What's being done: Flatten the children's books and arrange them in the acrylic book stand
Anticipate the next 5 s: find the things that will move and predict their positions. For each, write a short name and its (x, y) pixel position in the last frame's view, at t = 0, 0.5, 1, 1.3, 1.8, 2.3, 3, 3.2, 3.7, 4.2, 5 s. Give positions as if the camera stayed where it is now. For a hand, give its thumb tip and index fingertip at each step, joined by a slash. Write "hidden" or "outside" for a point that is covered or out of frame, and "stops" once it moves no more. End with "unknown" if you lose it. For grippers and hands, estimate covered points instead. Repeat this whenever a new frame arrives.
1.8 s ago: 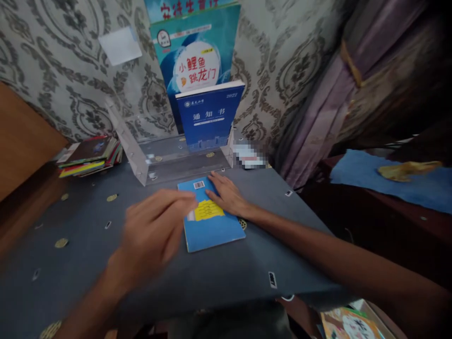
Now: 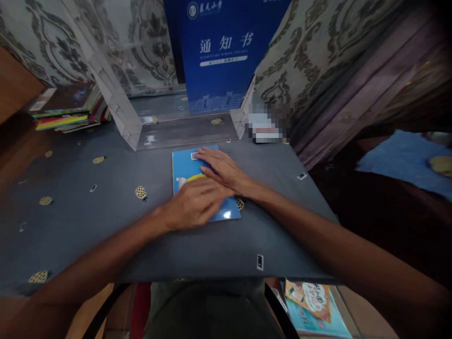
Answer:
light blue book with yellow heart: (203, 182) (203, 182) (204, 185) (202, 178) (196, 171) (202, 180) (208, 177) (212, 184) (209, 164) (212, 136) (224, 36)
left hand: (221, 197)/(234, 196) (183, 165)/(180, 150) (192, 165)/(193, 158) (185, 151)/(183, 139) (172, 171)/(180, 163) (183, 188)/(196, 178) (189, 175)/(189, 169) (189, 183)/(190, 172) (183, 171)/(186, 162) (185, 157)/(192, 133) (189, 73)/(188, 46)
right hand: (201, 167)/(192, 156) (206, 164)/(211, 147) (208, 163)/(214, 144) (209, 152)/(203, 143) (222, 166)/(201, 160) (218, 182)/(201, 177) (237, 153)/(231, 149) (225, 159)/(223, 164) (239, 164)/(224, 151) (242, 141)/(237, 125) (252, 39)/(247, 33)

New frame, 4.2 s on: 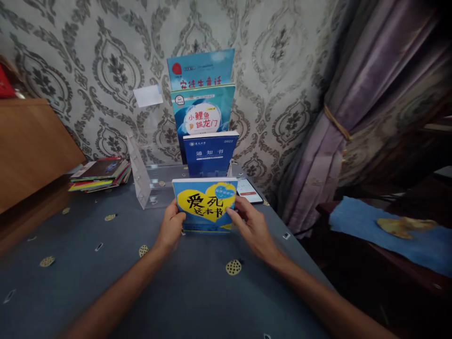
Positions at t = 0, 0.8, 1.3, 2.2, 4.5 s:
light blue book with yellow heart: (206, 206) (207, 163) (203, 136) (211, 145) (210, 155)
left hand: (187, 218)/(193, 199) (192, 167)/(192, 155) (186, 137)/(183, 130) (199, 145)/(196, 135) (190, 156)/(190, 153)
right hand: (227, 209)/(223, 197) (224, 157)/(222, 152) (225, 133)/(223, 123) (228, 144)/(231, 138) (230, 153)/(224, 154)

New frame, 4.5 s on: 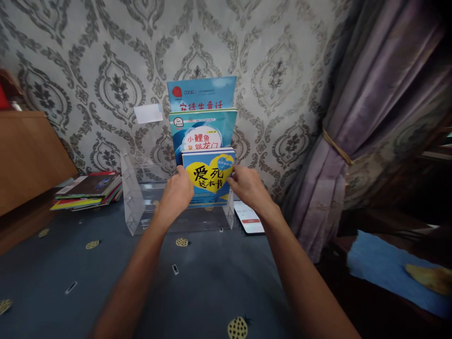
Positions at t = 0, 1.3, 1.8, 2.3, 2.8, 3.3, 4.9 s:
dark glossy book with blue-purple illustrated cover: (88, 185) (88, 185) (88, 185) (88, 185) (84, 186) (81, 187) (73, 225)
left hand: (186, 179)/(187, 175) (200, 199)/(203, 196) outside (78, 173)/(88, 165) (106, 198)/(103, 185) (99, 198)/(102, 190) (80, 242)/(87, 229)
right hand: (229, 177)/(223, 177) (237, 165)/(233, 165) unknown

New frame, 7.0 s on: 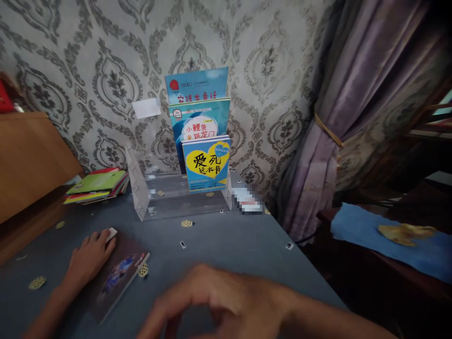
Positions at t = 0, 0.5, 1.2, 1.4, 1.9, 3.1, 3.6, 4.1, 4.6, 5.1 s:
dark glossy book with blue-purple illustrated cover: (113, 271) (155, 276) (218, 276) (219, 276) (219, 274) (219, 274) (219, 274) (219, 274) (219, 274) (212, 277)
left hand: (111, 238)/(110, 237) (139, 250)/(133, 245) (185, 248)/(183, 252) (186, 246)/(183, 247) (183, 246)/(181, 248) (186, 256)/(192, 249) (180, 251)/(190, 250) (173, 257)/(182, 235) (183, 271)/(187, 257) (197, 317)/(188, 272)
right hand: outside (183, 294)/(171, 291) (192, 278)/(187, 269) (194, 277)/(187, 260) (236, 260)/(225, 241) (233, 247)/(227, 245) (232, 250)/(225, 245) (191, 263)/(191, 256) (193, 279)/(188, 260) (236, 289)/(228, 269)

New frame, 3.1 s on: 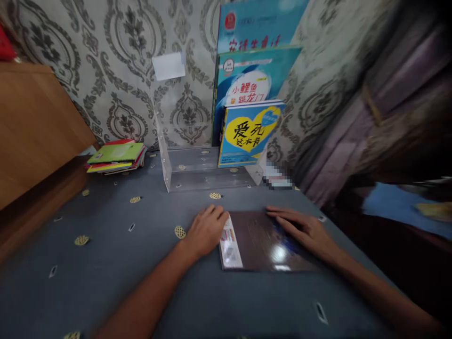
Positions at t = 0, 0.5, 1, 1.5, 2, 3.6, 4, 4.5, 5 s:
dark glossy book with blue-purple illustrated cover: (263, 239) (263, 239) (263, 239) (263, 239) (250, 237) (247, 226) (243, 220) (241, 224) (241, 224)
left hand: (222, 224)/(226, 219) (217, 219)/(224, 219) (210, 224)/(217, 205) (224, 237)/(224, 225) (243, 273)/(227, 237) (227, 221)/(221, 218) (223, 217)/(215, 218) (249, 228)/(252, 215) (257, 240)/(251, 219)
right hand: (275, 217)/(264, 216) (273, 220)/(261, 216) (231, 230)/(227, 224) (235, 243)/(227, 227) (279, 252)/(267, 236) (297, 241)/(293, 242) (292, 233)/(290, 229) (269, 235)/(256, 224) (275, 269)/(263, 226)

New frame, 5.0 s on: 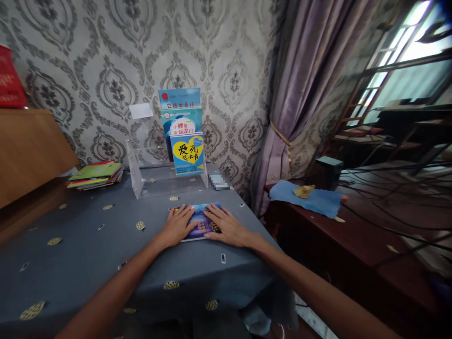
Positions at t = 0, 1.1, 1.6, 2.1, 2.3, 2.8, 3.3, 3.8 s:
left hand: (197, 222)/(197, 210) (196, 213)/(197, 203) (199, 227)/(197, 204) (197, 227)/(195, 204) (195, 222)/(192, 203) (193, 216)/(193, 203) (186, 208)/(185, 214) (186, 203)/(185, 209)
right hand: (203, 236)/(202, 212) (195, 210)/(194, 201) (202, 229)/(197, 202) (208, 231)/(200, 200) (210, 230)/(204, 199) (213, 227)/(204, 199) (214, 202)/(207, 199) (205, 201)/(201, 197)

